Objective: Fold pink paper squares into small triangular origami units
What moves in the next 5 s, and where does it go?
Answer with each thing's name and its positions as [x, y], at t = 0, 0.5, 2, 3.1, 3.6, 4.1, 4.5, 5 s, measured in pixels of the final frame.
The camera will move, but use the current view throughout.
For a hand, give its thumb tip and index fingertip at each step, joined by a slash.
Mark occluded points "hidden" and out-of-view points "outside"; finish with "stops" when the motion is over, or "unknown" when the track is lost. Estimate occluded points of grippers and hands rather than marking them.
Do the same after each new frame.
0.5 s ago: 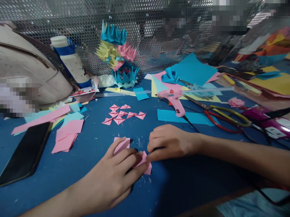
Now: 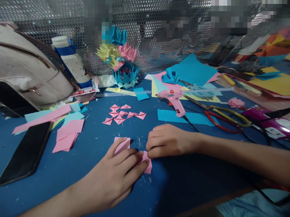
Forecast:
small folded pink paper: [145, 162] [145, 162] [144, 163] [143, 159] [147, 167] [146, 155] stops
left hand: [137, 177]/[150, 163] [137, 177]/[151, 160] [134, 178]/[152, 165] [148, 169]/[150, 162] [136, 158]/[145, 175] [140, 176]/[154, 165] [152, 193]/[153, 164] [149, 192]/[152, 164]
right hand: [151, 153]/[149, 155] [150, 154]/[149, 156] [147, 161]/[147, 156] [150, 152]/[146, 152] [150, 153]/[146, 150] [148, 150]/[153, 151] [147, 146]/[151, 148] [147, 149]/[151, 149]

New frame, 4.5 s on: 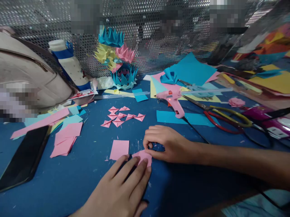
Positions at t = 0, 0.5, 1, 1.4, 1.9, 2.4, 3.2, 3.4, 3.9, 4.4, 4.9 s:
left hand: [151, 198]/[152, 168] [148, 197]/[151, 167] [148, 198]/[150, 168] [148, 201]/[151, 169] [144, 197]/[151, 170] [142, 195]/[150, 170] [147, 198]/[151, 170] [148, 198]/[151, 169] [144, 181]/[152, 167] [144, 177]/[149, 165] [147, 184]/[153, 171]
right hand: [146, 149]/[149, 151] [146, 152]/[149, 152] [148, 151]/[150, 153] [152, 156]/[162, 156] [147, 149]/[149, 150] [149, 153]/[150, 154] [152, 165]/[163, 159] [152, 163]/[162, 160] [149, 154]/[150, 156] [147, 152]/[144, 153] [146, 151]/[145, 152]

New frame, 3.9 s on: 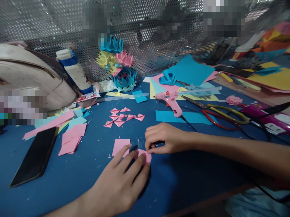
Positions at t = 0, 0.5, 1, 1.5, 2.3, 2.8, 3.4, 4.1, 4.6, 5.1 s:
left hand: [144, 175]/[151, 163] [143, 170]/[148, 160] [145, 176]/[152, 165] [141, 170]/[147, 162] [137, 174]/[145, 159] [141, 173]/[146, 157] [135, 163]/[143, 155] [134, 162]/[143, 153] [138, 162]/[143, 153] [141, 162]/[146, 157]
right hand: [148, 151]/[149, 153] [147, 149]/[144, 149] [145, 148]/[144, 149] [145, 148]/[145, 150] [145, 148]/[146, 148] [145, 147]/[146, 148] [146, 147]/[146, 148] [146, 149]/[149, 152] [156, 153]/[157, 154] [150, 154]/[151, 152]

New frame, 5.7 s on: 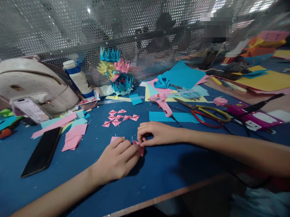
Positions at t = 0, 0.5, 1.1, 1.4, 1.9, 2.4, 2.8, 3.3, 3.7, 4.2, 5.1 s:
small folded pink paper: [140, 148] [136, 158] [135, 153] [135, 153] [135, 154] [135, 154] [135, 152] [135, 152] [135, 155] [134, 153] [132, 155]
left hand: [138, 154]/[141, 153] [135, 146]/[137, 156] [128, 172]/[139, 162] [129, 169]/[142, 158] [132, 172]/[142, 158] [132, 173]/[141, 156] [132, 173]/[142, 156] [131, 172]/[141, 156] [128, 169]/[139, 159] [126, 169]/[139, 159] [126, 151]/[129, 149]
right hand: [141, 145]/[141, 144] [141, 152]/[141, 152] [140, 152]/[137, 151] [136, 152]/[138, 152] [133, 152]/[136, 152] [134, 155]/[137, 151] [134, 147]/[137, 147] [140, 147]/[138, 149] [135, 150]/[139, 151] [135, 150]/[139, 152] [141, 160]/[143, 157]

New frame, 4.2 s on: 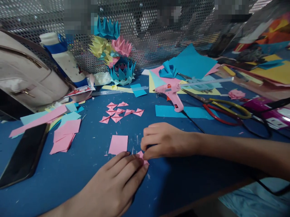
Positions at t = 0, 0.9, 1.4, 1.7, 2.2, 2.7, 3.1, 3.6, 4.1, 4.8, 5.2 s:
small folded pink paper: [143, 159] [140, 162] [141, 165] [143, 161] [141, 155] [142, 157] [143, 157] [142, 157] [141, 157] [141, 149] [142, 156]
left hand: [134, 181]/[149, 165] [132, 157]/[135, 153] [140, 158]/[136, 162] [144, 159]/[140, 146] [138, 151]/[137, 146] [138, 152]/[140, 154] [138, 158]/[144, 159] [141, 164]/[147, 159] [134, 179]/[143, 161] [135, 149]/[133, 151] [136, 147]/[134, 155]
right hand: [145, 156]/[147, 156] [153, 169]/[153, 163] [143, 161]/[144, 156] [142, 158]/[147, 157] [141, 153]/[151, 151] [146, 149]/[146, 152] [147, 151]/[150, 151] [149, 152]/[155, 152] [154, 156]/[155, 153] [143, 148]/[147, 150] [143, 150]/[143, 148]

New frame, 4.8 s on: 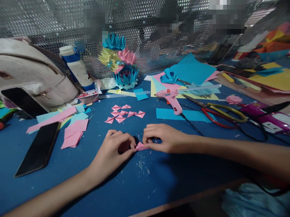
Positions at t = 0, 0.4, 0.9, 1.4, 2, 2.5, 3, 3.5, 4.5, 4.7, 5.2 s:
small folded pink paper: [142, 146] [143, 153] [141, 160] [142, 155] [140, 156] [142, 155] stops
left hand: [136, 146]/[135, 148] [137, 144]/[135, 151] [133, 144]/[135, 150] [137, 159]/[144, 159] [130, 165]/[141, 164] [130, 165]/[141, 165] [129, 165]/[140, 164] [129, 165]/[142, 163] [129, 167]/[141, 163] [128, 168]/[141, 163] [126, 169]/[142, 164]
right hand: [144, 145]/[147, 148] [144, 147]/[144, 146] [143, 158]/[143, 156] [147, 159]/[145, 156] [143, 161]/[142, 161] [140, 158]/[141, 158] [142, 157]/[142, 158] [141, 157]/[142, 158] [144, 150]/[146, 150] [143, 150]/[146, 150] [145, 145]/[146, 147]

